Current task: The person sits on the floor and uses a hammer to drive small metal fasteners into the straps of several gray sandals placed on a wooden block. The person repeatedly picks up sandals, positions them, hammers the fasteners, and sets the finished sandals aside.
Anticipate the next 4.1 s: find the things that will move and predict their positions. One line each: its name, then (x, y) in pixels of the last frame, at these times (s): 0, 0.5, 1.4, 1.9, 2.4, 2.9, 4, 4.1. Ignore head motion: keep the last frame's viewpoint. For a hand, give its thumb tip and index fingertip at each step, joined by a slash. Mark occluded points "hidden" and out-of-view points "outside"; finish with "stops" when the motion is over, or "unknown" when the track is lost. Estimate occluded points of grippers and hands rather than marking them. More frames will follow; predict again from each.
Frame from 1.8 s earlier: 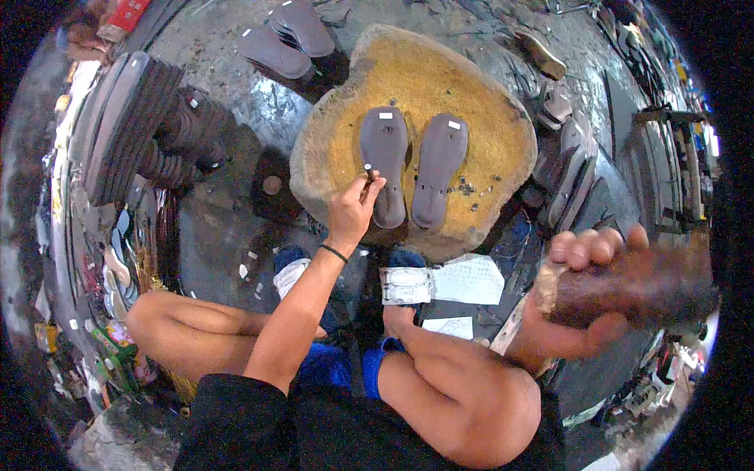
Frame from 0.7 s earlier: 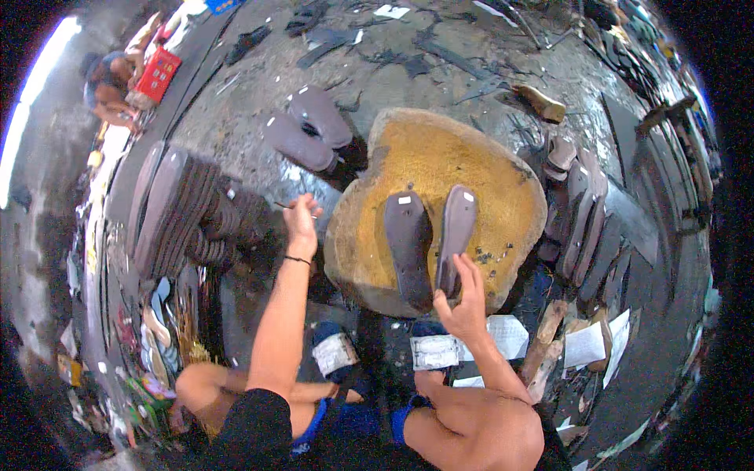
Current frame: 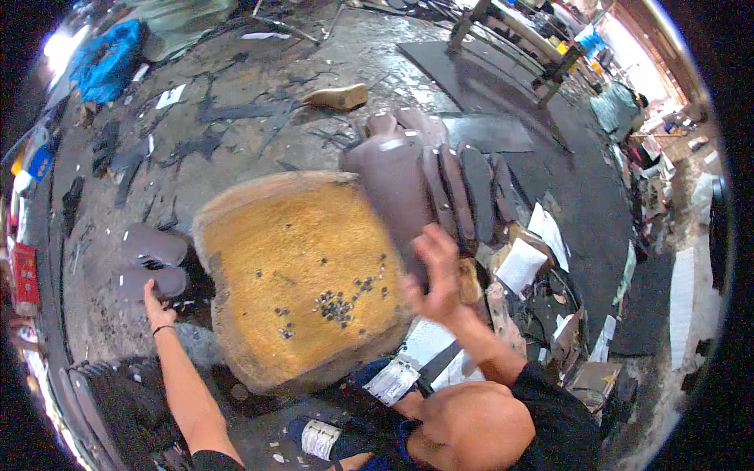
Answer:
wooden club mallet: (469, 286) (469, 286) (469, 286) (469, 286) (469, 286) (481, 289) (386, 293) (376, 283)
thin metal punch: hidden hidden (295, 316) (317, 350) (342, 384) (242, 398) (257, 295) (256, 292)
gray sandal sole: (153, 283) (184, 309) (299, 291) (278, 319) (284, 330) stops
gray sandal sole: hidden (191, 310) (314, 291) (325, 300) stops
gray sandal sole: hidden (198, 312) (359, 274) (358, 271) (364, 272) stops
left hand: (157, 278)/(162, 277) (180, 321)/(181, 321) (343, 314)/(313, 319) (309, 343)/(283, 352) (348, 382)/(341, 372) (246, 389)/(240, 391) (265, 290)/(263, 288) (270, 291)/(266, 289)
right hand: (416, 281)/(427, 242) (443, 261)/(461, 231) (385, 308)/(380, 286) (391, 300)/(389, 279) (376, 371)/(380, 379) (482, 321)/(498, 301) (398, 349)/(399, 338) (392, 350)/(390, 332)

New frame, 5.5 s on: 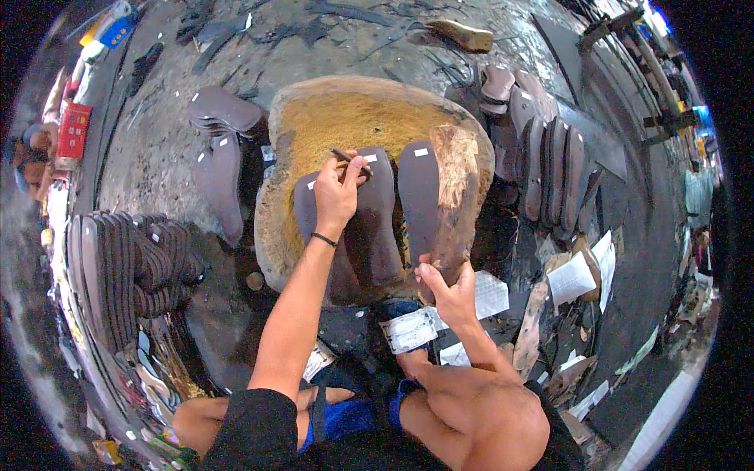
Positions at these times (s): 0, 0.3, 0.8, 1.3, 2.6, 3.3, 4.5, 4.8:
wooden club mallet: (454, 210) (598, 225) (404, 206) (484, 211) (479, 237) (588, 253) (495, 251) (632, 324)
thin metal punch: (349, 161) (359, 158) (354, 156) (404, 190) (417, 246) (411, 216) (391, 220) (402, 221)
left hand: (357, 158)/(357, 157) (368, 165)/(362, 159) (364, 157)/(353, 162) (401, 184)/(401, 178) (431, 241)/(426, 237) (429, 223)/(421, 218) (403, 220)/(400, 216) (412, 230)/(403, 223)
right hand: (425, 265)/(432, 249) (497, 284)/(523, 223) (391, 246)/(393, 242) (455, 247)/(455, 244) (458, 275)/(449, 270) (539, 330)/(546, 289) (473, 305)/(473, 295) (581, 370)/(603, 286)

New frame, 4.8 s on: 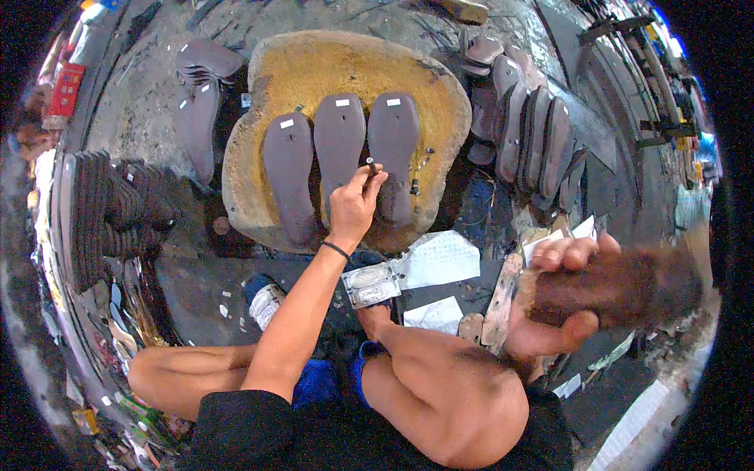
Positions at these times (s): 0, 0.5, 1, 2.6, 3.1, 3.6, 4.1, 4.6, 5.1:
wooden club mallet: (619, 286) (414, 214) (438, 206) (426, 193) (374, 213) (360, 200) (405, 200) (566, 309) (381, 197)
thin metal punch: (372, 167) (335, 161) (321, 174) (315, 172) (293, 203) (271, 236) (287, 176) (303, 179) (278, 200)
left hand: (382, 176)/(374, 170) (346, 155)/(352, 163) (333, 173)/(333, 167) (329, 174)/(325, 173) (342, 191)/(334, 188) (266, 224)/(273, 223) (295, 173)/(294, 168) (324, 182)/(318, 174) (288, 194)/(297, 195)
right hand: (557, 331)/(584, 239) (414, 258)/(407, 256) (410, 257)/(413, 249) (407, 268)/(414, 253) (389, 267)/(393, 247) (350, 251)/(348, 239) (386, 269)/(389, 261) (462, 309)/(492, 223) (366, 246)/(363, 241)

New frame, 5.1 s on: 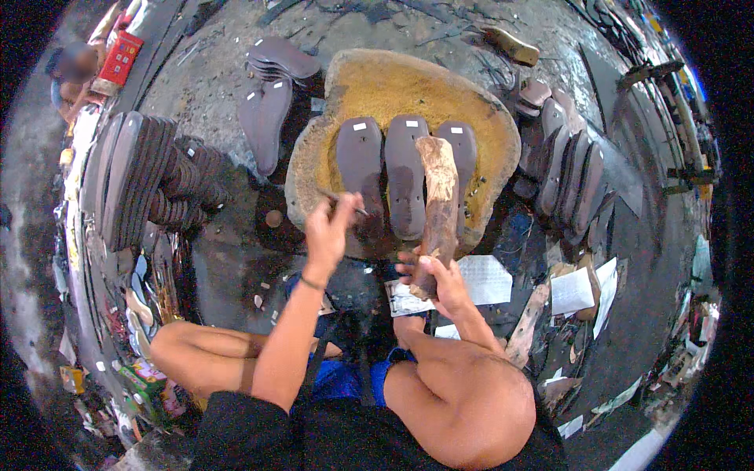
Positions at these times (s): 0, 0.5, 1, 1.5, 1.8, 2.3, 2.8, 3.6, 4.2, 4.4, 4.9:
wooden club mallet: (438, 214) (442, 221) (603, 289) (520, 237) (499, 247) (499, 247) (499, 247) (499, 247) (499, 247) (499, 247) (487, 253)
thin metal punch: (342, 203) (333, 195) (347, 190) (311, 178) (276, 169) hidden hidden hidden (373, 231) (364, 244) (262, 225)
gray sandal sole: (405, 175) (405, 175) (405, 175) (405, 175) (405, 175) (405, 175) (365, 173) hidden hidden hidden hidden
gray sandal sole: (462, 167) (462, 167) (462, 167) (462, 167) (445, 175) (451, 164) (364, 163) (590, 163) stops
gray sandal sole: hidden hidden hidden hidden (263, 118) (266, 115) (245, 126) (410, 154) (365, 176) stops
gray sandal sole: hidden hidden hidden hidden (250, 123) (274, 119) (255, 121) (422, 158) (421, 174) stops
left hand: (353, 198)/(360, 201) (338, 190)/(339, 188) (360, 197)/(355, 192) (310, 170)/(320, 172) (288, 166)/(282, 164) (290, 145)/(259, 143) (269, 153)/(262, 157) (398, 206)/(377, 189) (379, 235)/(376, 222) (365, 242)/(362, 230) (272, 219)/(266, 217)
right hand: (419, 257)/(415, 253) (418, 271)/(424, 267) (518, 288)/(529, 211) (492, 275)/(502, 272) (448, 248)/(466, 216) (444, 238)/(457, 207) (366, 241)/(379, 195) (428, 225)/(451, 189) (404, 243)/(403, 243) (403, 255)/(399, 263) (468, 286)/(499, 266)

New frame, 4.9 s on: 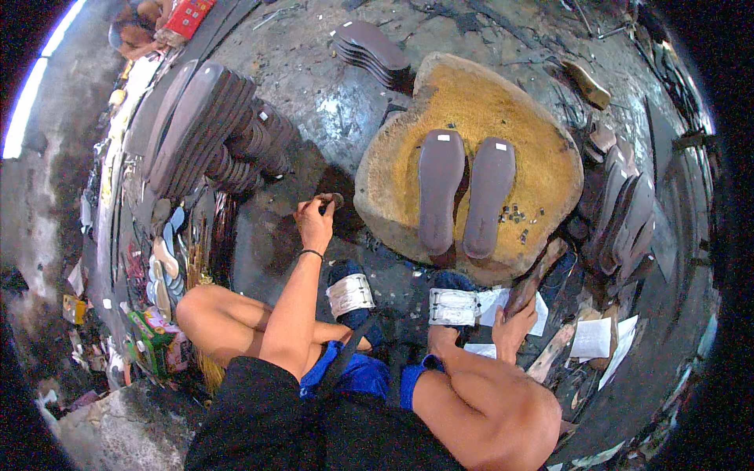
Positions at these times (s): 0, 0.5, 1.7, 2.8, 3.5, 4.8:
wooden club mallet: (530, 283) (537, 260) (482, 193) (666, 284) (536, 224) (538, 249)
thin metal punch: (322, 205) (422, 141) (424, 140) (499, 149) (481, 212) (477, 233)
left hand: (333, 201)/(327, 198) (430, 142)/(424, 132) (437, 135)/(435, 146) (506, 157)/(502, 152) (491, 204)/(488, 206) (487, 228)/(482, 231)
right hand: (504, 310)/(537, 298) (499, 302)/(510, 290) (461, 224)/(461, 224) (603, 279)/(641, 240) (504, 252)/(497, 251) (508, 279)/(503, 274)

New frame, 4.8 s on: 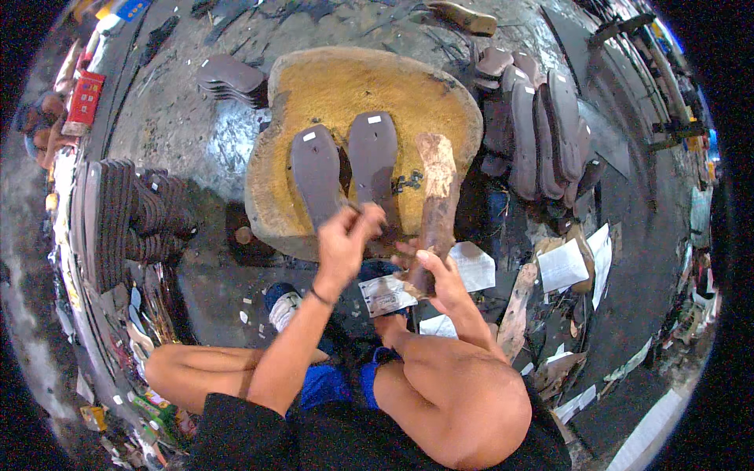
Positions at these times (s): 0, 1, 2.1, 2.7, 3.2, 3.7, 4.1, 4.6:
wooden club mallet: (436, 210) (395, 231) (544, 198) (402, 204) (391, 209) (457, 152) (358, 237) (485, 243)
thin metal punch: (368, 218) hidden (317, 198) (301, 207) (294, 208) (296, 204) (292, 207) (287, 211)
left hand: (374, 209)/(375, 213) (365, 209)/(361, 205) (333, 202)/(328, 199) (313, 203)/(320, 209) (296, 205)/(299, 202) (312, 207)/(311, 205) (326, 217)/(322, 215) (277, 195)/(290, 202)
right hand: (419, 251)/(416, 246) (410, 282)/(413, 272) (468, 291)/(483, 223) (390, 255)/(384, 252) (380, 264)/(388, 258) (396, 272)/(407, 220) (382, 270)/(387, 255) (456, 273)/(482, 251)

